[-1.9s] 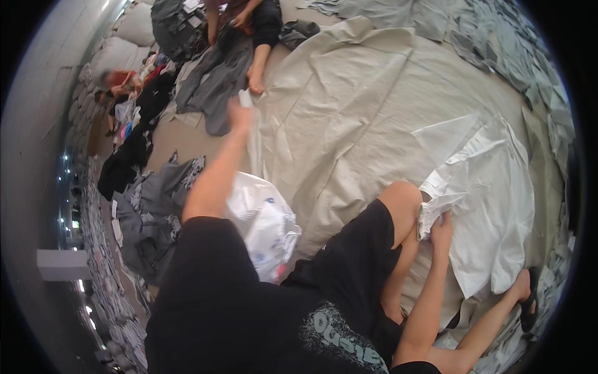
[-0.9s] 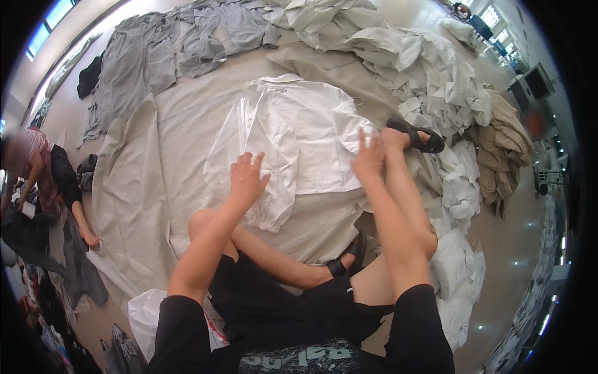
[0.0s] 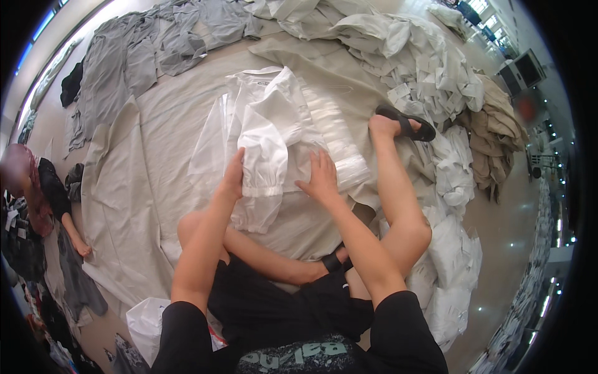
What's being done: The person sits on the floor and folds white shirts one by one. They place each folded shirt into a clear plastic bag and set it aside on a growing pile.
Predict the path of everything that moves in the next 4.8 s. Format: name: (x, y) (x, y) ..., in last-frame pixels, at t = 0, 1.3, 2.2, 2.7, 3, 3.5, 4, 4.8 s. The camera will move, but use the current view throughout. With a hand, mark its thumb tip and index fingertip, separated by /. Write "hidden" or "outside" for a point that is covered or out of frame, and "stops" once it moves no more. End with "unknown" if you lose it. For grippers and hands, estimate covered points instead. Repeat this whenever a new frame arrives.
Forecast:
white shirt: (273, 140) (254, 149) (261, 145) (267, 139) (273, 170) (270, 175) (268, 193) (279, 189)
left hand: (247, 147)/(265, 149) (219, 181)/(215, 169) (266, 160)/(267, 143) (269, 159)/(270, 147) (270, 172)/(271, 164) (230, 162)/(228, 171) (240, 180)/(221, 183) (262, 200)/(242, 194)
right hand: (302, 174)/(314, 153) (270, 184)/(282, 163) (291, 137)/(293, 129) (280, 78)/(278, 80) (331, 177)/(316, 179) (305, 154)/(316, 150) (307, 178)/(315, 166) (276, 152)/(293, 146)

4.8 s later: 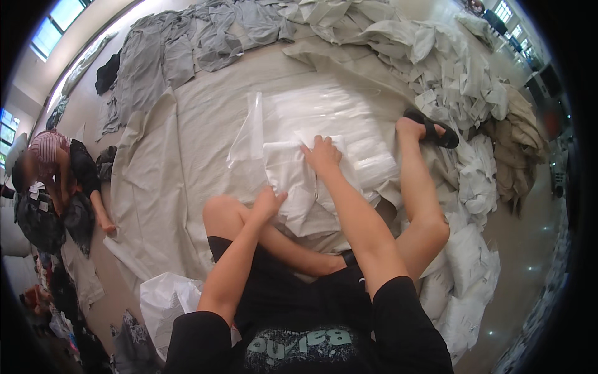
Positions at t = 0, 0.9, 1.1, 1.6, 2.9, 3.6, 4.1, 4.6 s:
white shirt: (304, 182) (313, 184) (317, 185) (320, 186) (305, 174) (358, 164) (381, 166) (328, 198)
clear plastic bag: hidden hidden hidden hidden hidden hidden (297, 162) (282, 159)
left hand: (286, 192)/(267, 185) (288, 178)/(270, 176) (297, 178)/(272, 162) (293, 161)/(295, 159) (303, 187)/(287, 177) (291, 188)/(289, 182) (306, 194)/(300, 180) (309, 193)/(313, 185)
right hand: (303, 146)/(318, 142) (340, 171)/(362, 158) (339, 177)/(351, 171) (346, 177)/(362, 166) (299, 183)/(321, 162) (358, 170)/(373, 149) (382, 174)/(397, 148) (335, 215)/(337, 180)

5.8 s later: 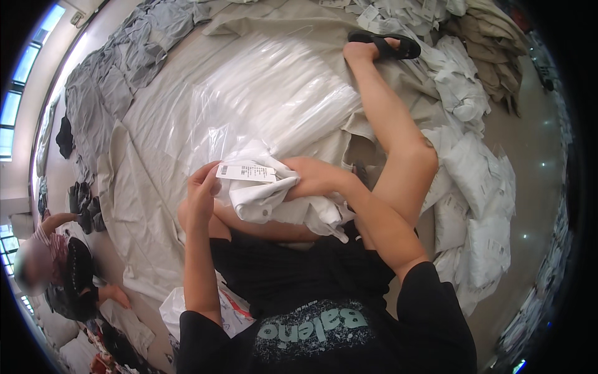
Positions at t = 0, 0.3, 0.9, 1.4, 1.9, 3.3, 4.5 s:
white shirt: (264, 185) (266, 181) (273, 166) (278, 155) (293, 165) (304, 150) (270, 122)
clear plastic bag: (229, 145) (225, 139) (247, 133) (244, 126) (250, 126) (271, 129) (265, 116)
left hand: (216, 171)/(222, 163) (220, 178)/(224, 165) (233, 175)/(234, 163) (241, 169)/(242, 158) (298, 158)/(299, 148) (246, 142)/(243, 141) (272, 168)/(268, 168)
right hand: (284, 200)/(272, 177) (283, 191)/(283, 168) (291, 173)/(297, 150) (290, 162)/(295, 144) (295, 152)/(302, 142) (306, 131)/(304, 123) (282, 147)/(277, 124)

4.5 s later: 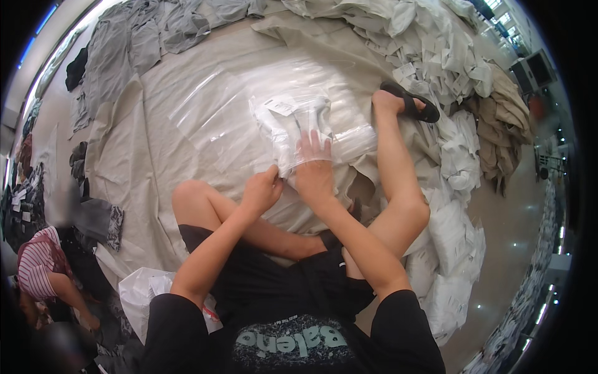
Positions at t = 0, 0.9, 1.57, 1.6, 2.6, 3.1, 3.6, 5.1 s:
white shirt: (294, 136) (287, 142) (297, 145) (295, 145) (279, 159) (322, 164) (333, 171) (276, 150)
clear plastic bag: (292, 129) (285, 141) (297, 145) (295, 145) (279, 159) (322, 164) (333, 171) (275, 155)
left hand: (280, 179)/(276, 177) (279, 187)/(280, 182) (275, 185)/(278, 180) (276, 184)/(279, 180) (213, 123)/(216, 118) (301, 153)/(303, 144) (348, 154)/(351, 153) (260, 138)/(236, 137)
right hand: (298, 163)/(300, 141) (286, 155)/(304, 126) (339, 164)/(339, 157) (339, 164)/(339, 158) (346, 140)/(342, 136) (354, 157)/(351, 144) (351, 158)/(348, 152) (277, 141)/(296, 116)

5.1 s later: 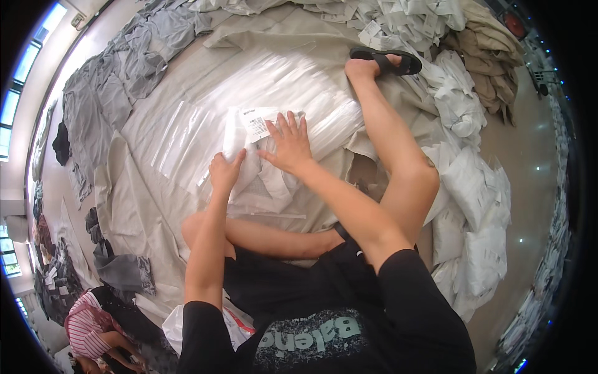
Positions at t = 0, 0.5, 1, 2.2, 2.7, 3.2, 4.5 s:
white shirt: (264, 159) (258, 158) (328, 130) hidden hidden hidden hidden
clear plastic bag: (264, 164) (258, 160) (328, 130) hidden hidden hidden hidden
white shirt: hidden hidden hidden (461, 74) outside (224, 138) (137, 168)
left hand: (245, 152)/(224, 158) (232, 142)/(231, 144) (202, 119)/(214, 115) (264, 169)/(263, 148) (311, 19)/outside (169, 50)/(172, 41) (48, 192)/(47, 202)
right hand: (260, 151)/(270, 119) (267, 139)/(287, 107) (382, 98)/(369, 92) (475, 62)/(474, 65) unknown

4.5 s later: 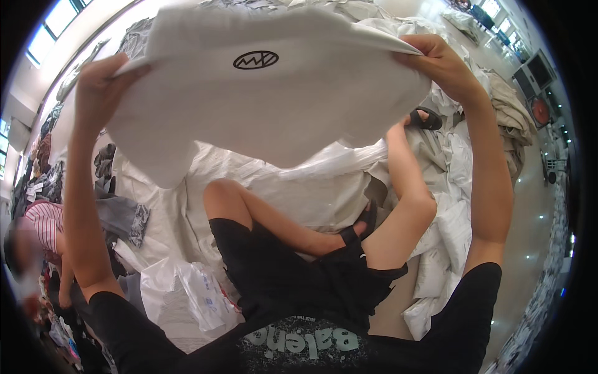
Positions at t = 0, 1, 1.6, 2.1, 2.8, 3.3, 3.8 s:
white shirt: (262, 89) (284, 123) (275, 116) (299, 104) (301, 119) (302, 112) (302, 126)
left hand: (146, 68)/(131, 78) (203, 182)/(187, 184) (149, 111)/(146, 113) (299, 17)/(303, 19) (257, 105)/(248, 95) (264, 107)/(258, 95) (247, 98)/(242, 87)
right hand: (395, 54)/(384, 53) (309, 142)/(311, 130) (245, 188)/(237, 164) (277, 161)/(276, 159) (350, 93)/(372, 94) (345, 91)/(337, 86) (329, 155)/(318, 145)

